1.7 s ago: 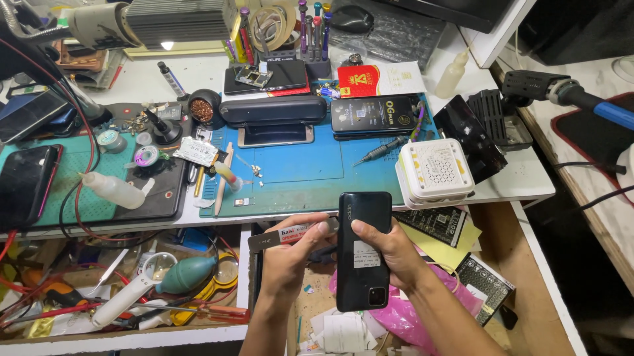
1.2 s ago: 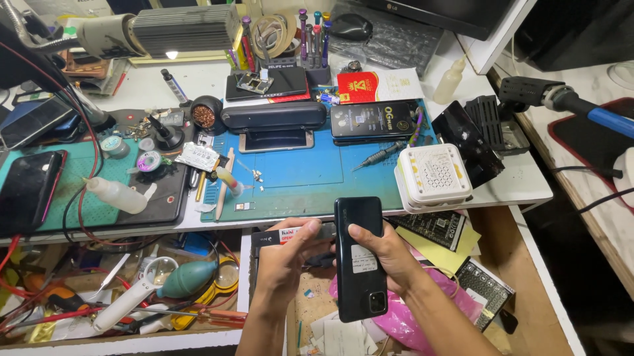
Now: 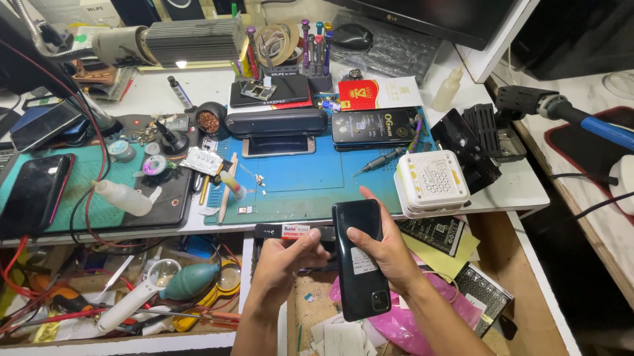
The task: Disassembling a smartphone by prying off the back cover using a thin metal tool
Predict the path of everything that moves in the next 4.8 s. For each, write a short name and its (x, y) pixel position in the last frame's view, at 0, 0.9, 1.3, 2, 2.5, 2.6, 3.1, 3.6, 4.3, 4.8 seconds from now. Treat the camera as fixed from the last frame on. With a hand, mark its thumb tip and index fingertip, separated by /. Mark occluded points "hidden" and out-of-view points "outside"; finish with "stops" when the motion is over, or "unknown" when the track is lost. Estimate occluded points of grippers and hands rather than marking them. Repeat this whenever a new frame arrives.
black Oppo smartphone with white sticker: (361, 260) (364, 265) (363, 263) (362, 258) (358, 254) (359, 252) (360, 252) (354, 272) (355, 268) (362, 266)
thin metal pry tool with red and white label: (296, 232) (293, 243) (294, 244) (297, 231) (296, 222) (297, 222) (301, 216) (281, 250) (297, 252) (303, 251)
left hand: (318, 233)/(322, 250) (319, 229)/(324, 239) (321, 227)/(326, 235) (324, 227)/(326, 248) (328, 231)/(330, 229) (330, 233)/(329, 236) (320, 230)/(322, 233) (315, 240)/(309, 263) (328, 235)/(329, 265) (333, 236)/(325, 263)
right hand: (350, 230)/(361, 189) (349, 238)/(354, 192) (348, 236)/(358, 191) (351, 230)/(362, 188) (345, 233)/(375, 186) (348, 230)/(377, 185) (353, 228)/(377, 185) (339, 246)/(348, 195) (337, 263)/(344, 208) (342, 260)/(346, 210)

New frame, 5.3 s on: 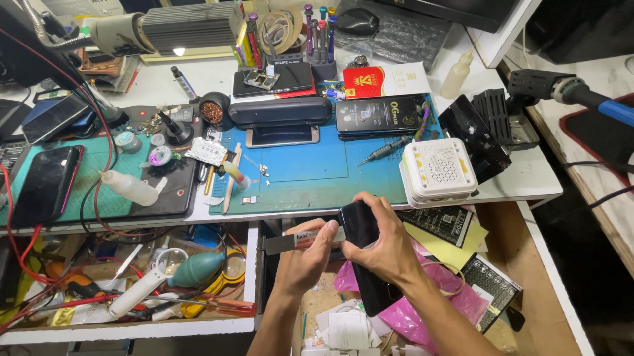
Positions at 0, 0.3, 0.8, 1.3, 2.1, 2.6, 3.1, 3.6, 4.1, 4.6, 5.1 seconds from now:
thin metal pry tool with red and white label: (306, 239) (304, 239) (303, 237) (303, 236) (296, 236) (294, 238) (293, 237) (297, 233) (305, 239) (299, 242) (302, 248)
left hand: (333, 222)/(325, 252) (332, 221)/(328, 249) (330, 219)/(326, 246) (328, 227)/(326, 257) (324, 229)/(315, 253) (323, 230)/(312, 257) (321, 233)/(313, 257) (324, 224)/(318, 254) (329, 224)/(333, 248) (330, 228)/(329, 257) (334, 230)/(328, 258)
right hand: (344, 245)/(354, 204) (344, 243)/(354, 205) (341, 243)/(353, 206) (342, 245)/(352, 208) (339, 246)/(353, 204) (336, 251)/(348, 209) (334, 257)/(343, 212) (338, 245)/(353, 208) (341, 238)/(362, 202) (340, 246)/(355, 206) (340, 246)/(354, 205)

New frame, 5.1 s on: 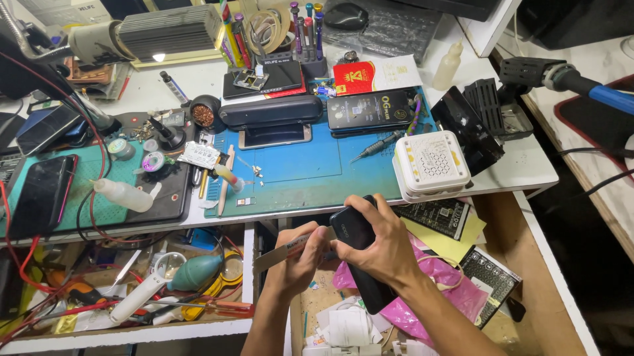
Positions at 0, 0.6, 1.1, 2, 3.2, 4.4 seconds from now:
thin metal pry tool with red and white label: (294, 248) (298, 247) (293, 240) (287, 240) (312, 249) (298, 248)
left hand: (325, 229)/(321, 257) (325, 225)/(331, 250) (322, 225)/(314, 255) (317, 230)/(305, 256) (331, 227)/(332, 255) (321, 226)/(311, 256)
right hand: (334, 244)/(346, 202) (332, 240)/(349, 203) (334, 247)/(342, 205) (332, 259)/(333, 215) (344, 236)/(358, 199) (334, 242)/(348, 205)

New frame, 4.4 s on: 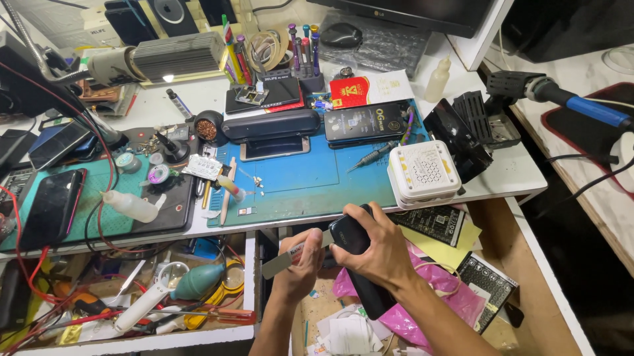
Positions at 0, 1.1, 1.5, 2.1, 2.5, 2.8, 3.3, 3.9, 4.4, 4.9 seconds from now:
black Oppo smartphone with white sticker: (363, 261) (358, 266) (354, 268) (350, 262) (351, 262) (354, 256) (357, 262) (359, 266) (362, 271) (321, 220)
thin metal pry tool with red and white label: (297, 253) (287, 254) (289, 238) (287, 235) (287, 236) (288, 241) (290, 241) (291, 241) (299, 216) (236, 228)
left hand: (319, 232)/(311, 261) (314, 240)/(297, 266) (330, 236)/(321, 254) (316, 246)/(311, 254) (317, 242)/(311, 255) (312, 231)/(308, 257) (309, 236)/(295, 260) (310, 241)/(295, 261) (327, 236)/(326, 223) (286, 215)/(304, 218)
right hand: (332, 248)/(345, 212) (327, 265)/(333, 224) (325, 257)/(331, 220) (326, 251)/(334, 217) (327, 252)/(333, 219) (328, 255)/(336, 217) (332, 263)/(333, 224) (334, 272)/(330, 229) (324, 268)/(333, 202) (375, 209)/(373, 173)

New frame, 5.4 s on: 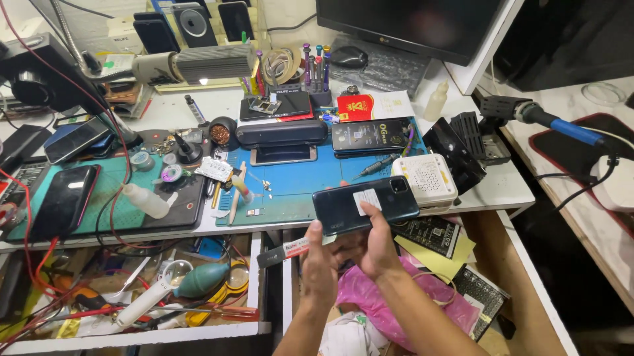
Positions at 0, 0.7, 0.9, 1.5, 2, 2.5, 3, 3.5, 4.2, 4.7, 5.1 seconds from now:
black Oppo smartphone with white sticker: (366, 205) (378, 206) (393, 209) (404, 212) (402, 214) (399, 209) (397, 209) (397, 215) (396, 212) (394, 212) (389, 213)
thin metal pry tool with red and white label: (296, 247) (317, 262) (325, 260) (328, 264) (328, 272) (330, 268) (329, 267) (325, 272) (326, 270) (325, 267) (330, 272)
left hand: (316, 224)/(335, 214) (342, 239)/(346, 266) (349, 241)/(353, 269) (348, 242)/(352, 270) (341, 245)/(348, 274) (345, 244)/(349, 272) (345, 242)/(348, 272) (336, 245)/(351, 270) (340, 243)/(353, 264) (338, 243)/(354, 262) (347, 251)/(346, 277)
right hand: (361, 204)/(342, 187) (383, 203)/(359, 177) (395, 204)/(370, 182) (404, 210)/(381, 188) (403, 209)/(381, 188) (399, 208)/(376, 188) (398, 209)/(373, 189) (397, 214)/(377, 190) (394, 212)/(372, 191) stops

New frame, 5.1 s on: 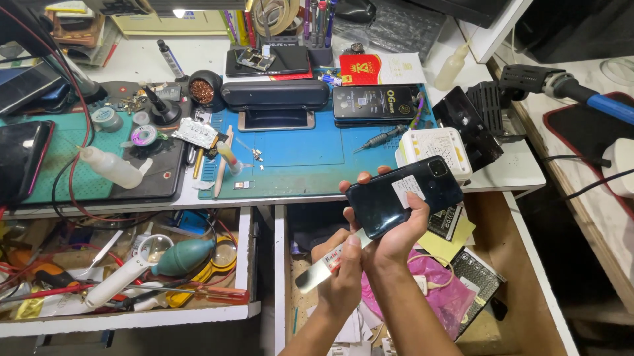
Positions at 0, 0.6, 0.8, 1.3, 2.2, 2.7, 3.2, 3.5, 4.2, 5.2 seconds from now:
black Oppo smartphone with white sticker: (403, 196) (412, 200) (409, 198) (405, 196) (416, 199) (413, 198) (406, 194) (404, 193) (409, 197) (401, 199)
thin metal pry tool with red and white label: (333, 261) (333, 265) (330, 265) (326, 259) (330, 258) (327, 257) (322, 253) (322, 250) (325, 256) (319, 259)
left hand: (353, 239)/(350, 267) (345, 239)/(354, 265) (344, 239)/(351, 266) (342, 234)/(351, 261) (349, 233)/(361, 257) (344, 233)/(355, 256) (341, 227)/(353, 251) (343, 226)/(355, 245) (340, 230)/(347, 258) (334, 231)/(342, 258)

